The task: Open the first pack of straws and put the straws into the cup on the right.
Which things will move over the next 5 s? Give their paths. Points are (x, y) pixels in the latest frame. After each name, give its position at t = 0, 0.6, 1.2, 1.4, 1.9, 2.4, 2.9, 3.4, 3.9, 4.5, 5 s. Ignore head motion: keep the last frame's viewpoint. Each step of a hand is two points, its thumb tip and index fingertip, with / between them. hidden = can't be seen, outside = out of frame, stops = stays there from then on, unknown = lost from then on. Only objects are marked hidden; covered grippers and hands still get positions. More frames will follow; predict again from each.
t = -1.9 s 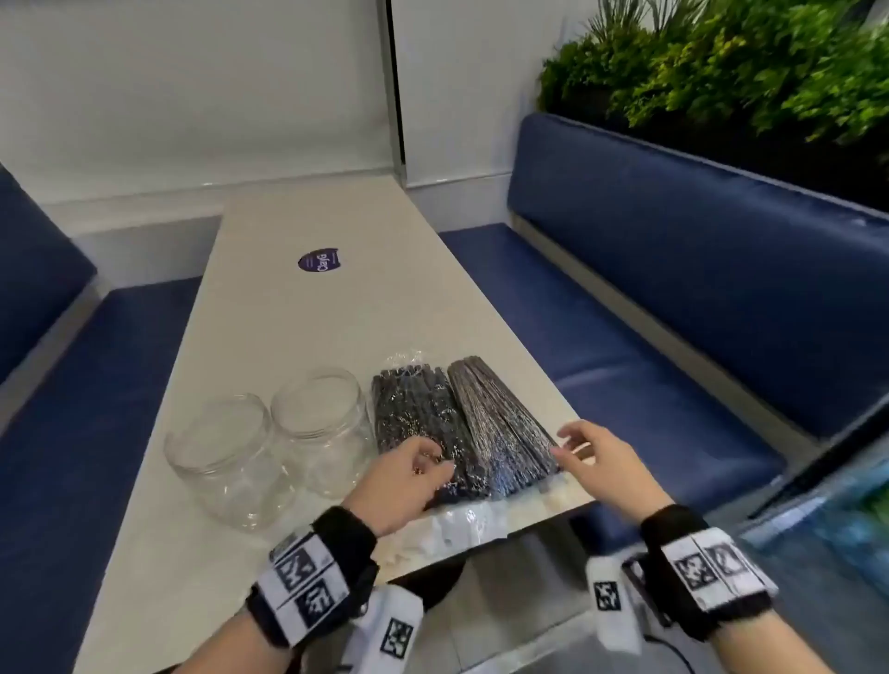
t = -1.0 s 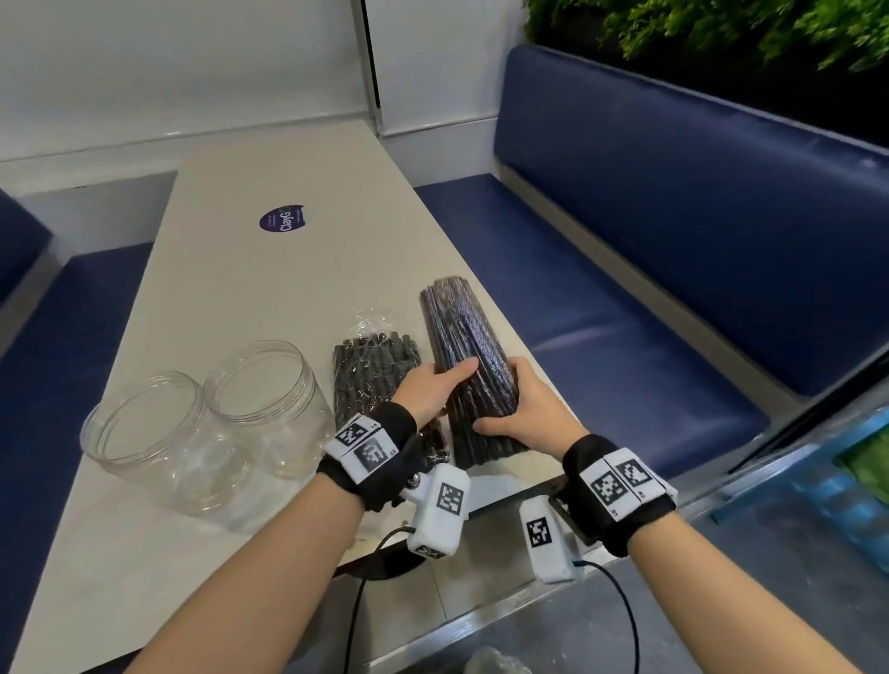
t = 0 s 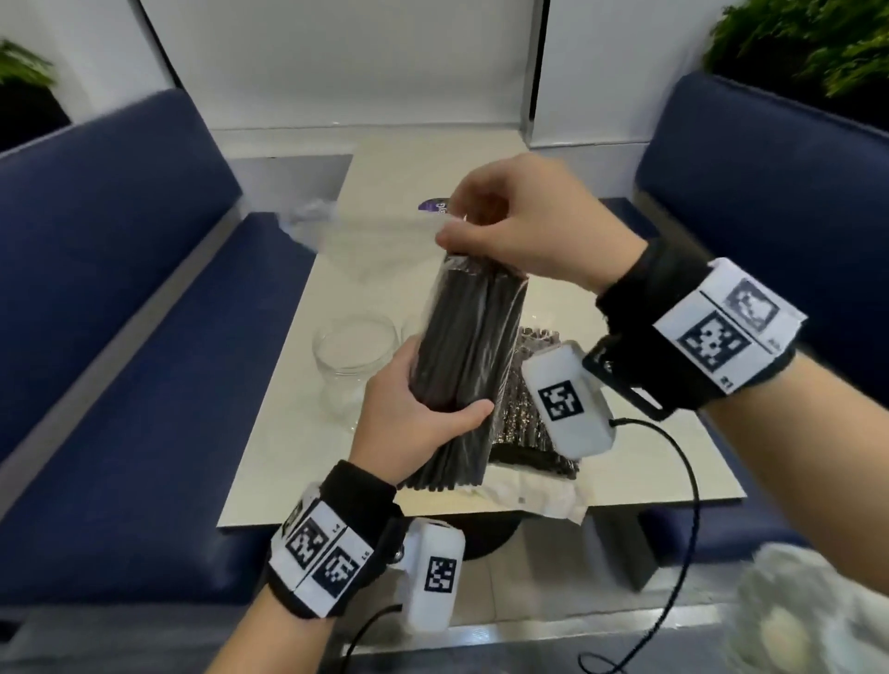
bundle of thin black straws: (461, 372) (408, 366) (400, 359) (393, 353) (374, 390) (406, 403) (403, 407) (389, 401) (391, 407) (380, 404) (392, 405)
plain clear plastic wrapper: (469, 292) (408, 274) (405, 251) (398, 237) (401, 259) (426, 271) (419, 281) (400, 270) (390, 312) (386, 359) (388, 402)
left hand: (495, 403)/(463, 346) (448, 393)/(411, 347) (442, 383)/(402, 336) (433, 386)/(395, 334) (410, 414)/(375, 368) (431, 437)/(400, 380) (426, 441)/(393, 388) (422, 433)/(384, 387) (387, 465)/(369, 417) (411, 414)/(377, 379) (396, 430)/(370, 376)
right hand: (438, 222)/(449, 226) (380, 223)/(409, 238) (391, 208)/(415, 218) (414, 131)/(414, 146) (547, 96)/(544, 94) (452, 122)/(442, 142) (419, 153)/(414, 162) (364, 393)/(380, 317) (374, 418)/(382, 368) (391, 460)/(392, 372) (375, 414)/(376, 366)

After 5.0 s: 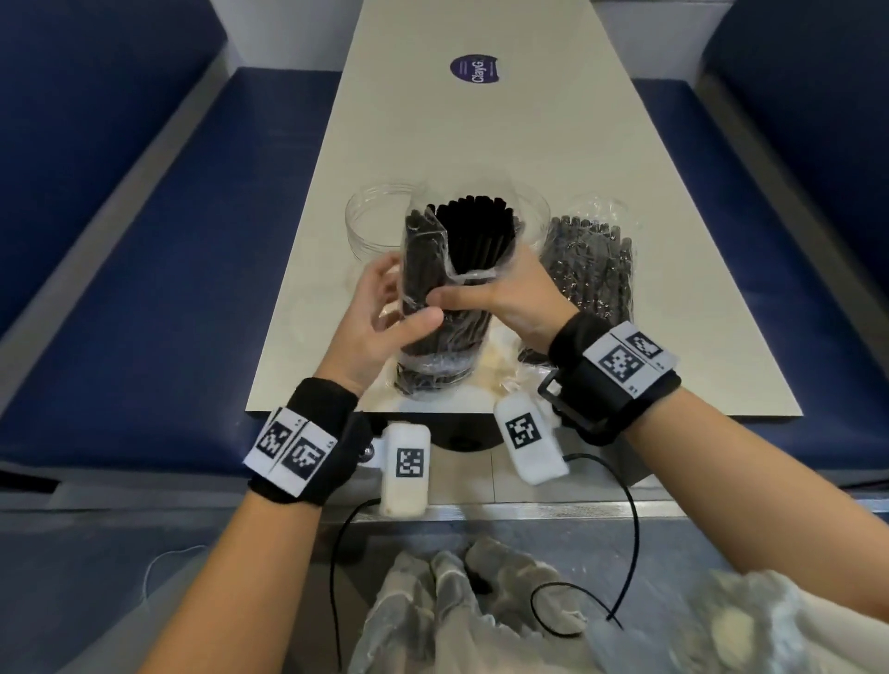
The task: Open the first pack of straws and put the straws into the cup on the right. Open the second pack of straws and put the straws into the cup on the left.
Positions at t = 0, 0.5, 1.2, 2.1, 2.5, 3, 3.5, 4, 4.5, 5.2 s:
bundle of thin black straws: (451, 289) (426, 286) (429, 268) (389, 191) (450, 157) (494, 203) (497, 213) (512, 209) stops
plain clear plastic wrapper: (447, 285) (429, 329) (416, 330) (371, 192) (351, 30) (485, 139) (497, 160) outside (596, 18) (716, 257)
printed clear plastic wrapper: (588, 289) (588, 289) (588, 289) (588, 289) (588, 289) (588, 289) (588, 289) (588, 289) (588, 289) (592, 312)
left hand: (459, 317)/(418, 255) (468, 310)/(426, 267) (451, 340)/(440, 308) (368, 239)/(365, 202) (443, 134)/(437, 133) (480, 182)/(523, 84) (551, 137)/(491, 97) outside outside (613, 316)/(530, 288)
right hand: (427, 299)/(429, 243) (451, 352)/(453, 262) (408, 307)/(421, 242) (465, 246)/(534, 171) (468, 248)/(521, 178) (468, 250)/(490, 215) (470, 248)/(511, 194) (471, 230)/(537, 142) (609, 138)/(620, 60) (736, 267)/(740, 257)

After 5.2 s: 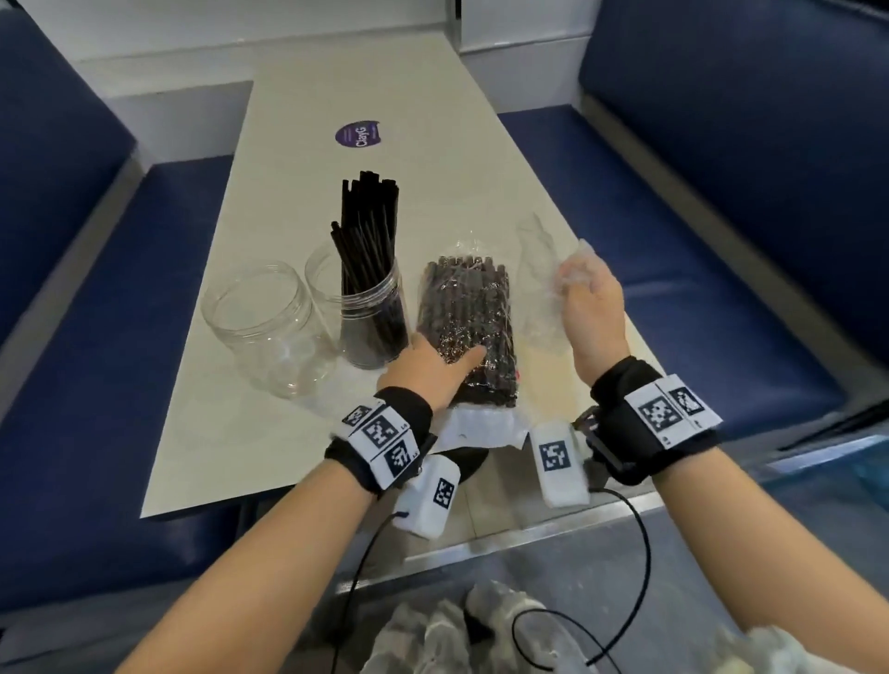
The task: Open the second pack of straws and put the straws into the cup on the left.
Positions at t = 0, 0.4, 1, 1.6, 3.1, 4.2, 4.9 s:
bundle of thick black straws: (467, 331) (491, 329) (380, 316) (357, 328) (304, 374) (313, 359) (316, 358)
plain clear plastic wrapper: (549, 278) (573, 272) (477, 291) stops
printed clear plastic wrapper: (469, 345) (488, 344) (385, 301) (372, 303) (344, 364) (361, 377) (367, 397)
left hand: (482, 347)/(414, 332) (507, 368)/(470, 360) (401, 395)/(339, 351) (376, 415)/(314, 362) (281, 364)/(284, 368) (320, 373)/(273, 277) (327, 380)/(297, 298)
right hand: (566, 284)/(556, 278) (586, 323)/(569, 267) (475, 331)/(464, 298) (434, 325)/(425, 239) (374, 334)/(357, 345) (343, 269)/(326, 260) (321, 390)/(310, 282)

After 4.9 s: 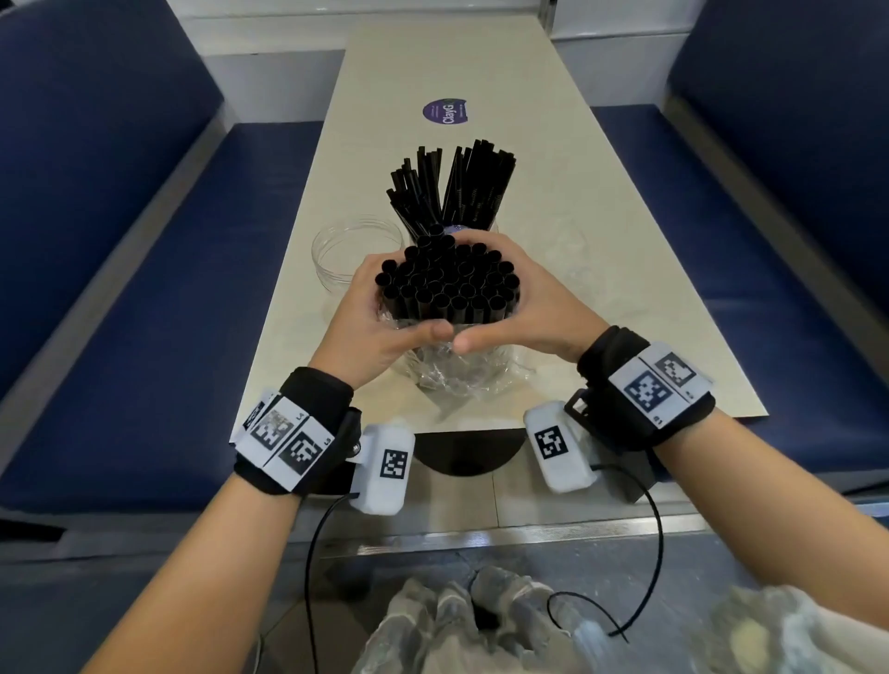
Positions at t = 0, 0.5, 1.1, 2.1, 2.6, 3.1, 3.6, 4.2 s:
bundle of thick black straws: (451, 308) (462, 306) (459, 303) (435, 304) (427, 322) (394, 319) (224, 289) (216, 284)
printed clear plastic wrapper: (458, 361) (462, 356) (464, 360) (445, 378) (433, 391) (410, 390) (292, 356) (231, 363)
clear plastic jar: (354, 271) (354, 271) (354, 271) (354, 271) (354, 271) (354, 271) (354, 271) (358, 305)
left hand: (459, 330)/(422, 253) (456, 297)/(431, 245) (454, 314)/(429, 267) (475, 377)/(426, 305) (458, 385)/(415, 328) (434, 383)/(395, 336) (301, 357)/(258, 321) (243, 355)/(196, 294)
right hand: (445, 341)/(439, 238) (447, 345)/(461, 251) (455, 334)/(467, 256) (441, 356)/(451, 284) (421, 374)/(432, 306) (399, 373)/(416, 301) (367, 275)/(381, 256) (326, 315)/(364, 317)

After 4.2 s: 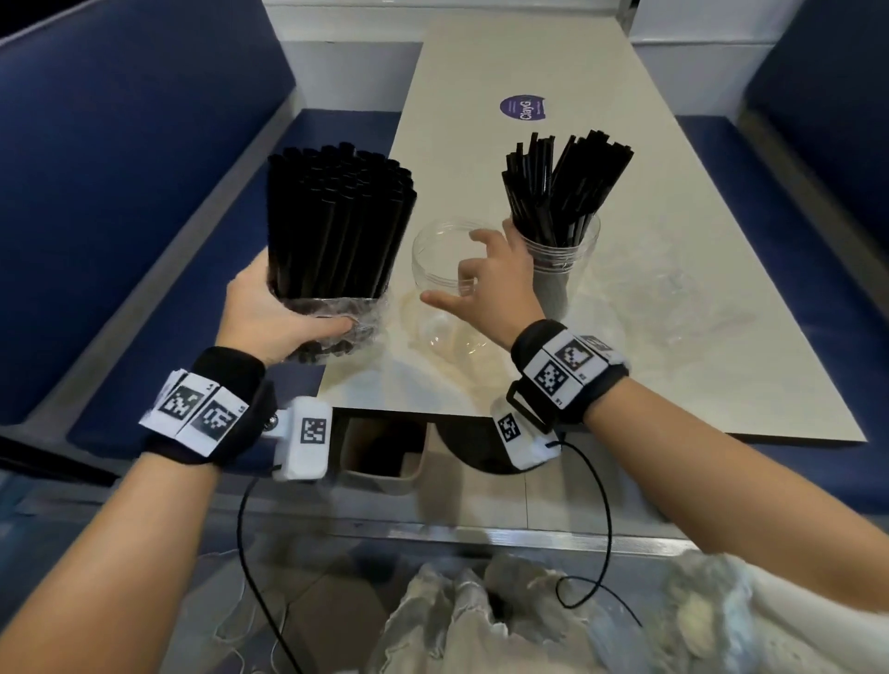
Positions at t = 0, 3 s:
bundle of thick black straws: (333, 250) (452, 178)
printed clear plastic wrapper: (338, 327) (430, 76)
left hand: (349, 320)/(314, 258) (485, 218)/(501, 188)
right hand: (426, 291)/(458, 298) (415, 321)/(472, 261)

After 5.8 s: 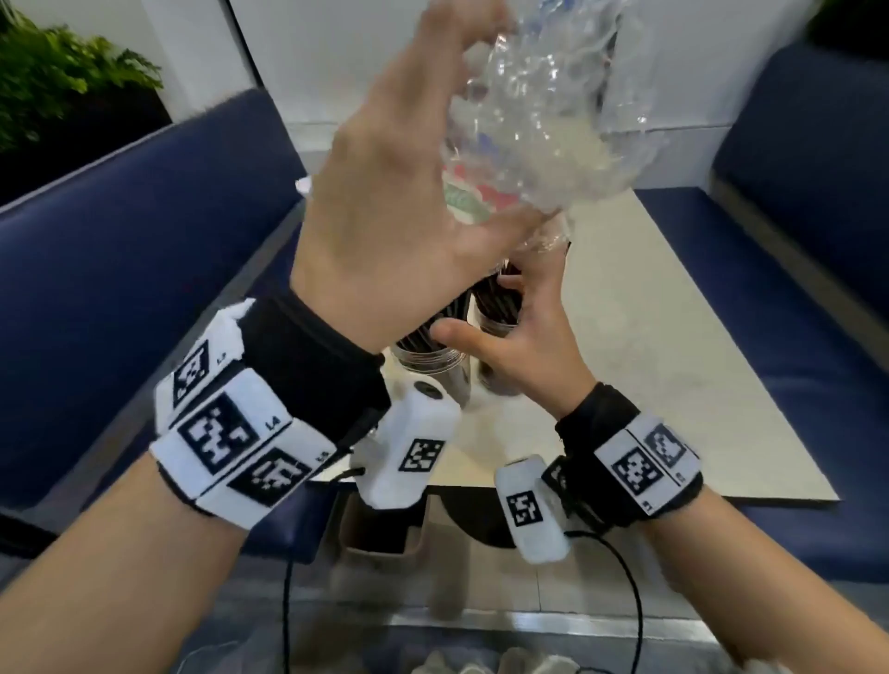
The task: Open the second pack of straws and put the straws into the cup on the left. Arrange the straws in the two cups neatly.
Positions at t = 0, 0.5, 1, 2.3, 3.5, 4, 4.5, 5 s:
bundle of thin black straws: (497, 303) (497, 303) (497, 303) (518, 285) (549, 321) (554, 329) (556, 327) (549, 329)
printed clear plastic wrapper: hidden hidden (651, 288) (669, 291) stops
clear plastic jar: (497, 354) (497, 354) (497, 354) (518, 323) (542, 377) stops
right hand: (435, 313)/(505, 214) (668, 308)/(678, 273) (640, 354)/(638, 301) (605, 379)/(609, 350) (522, 341)/(554, 255) (529, 302)/(550, 272) (514, 295)/(539, 211) (527, 263)/(522, 263)

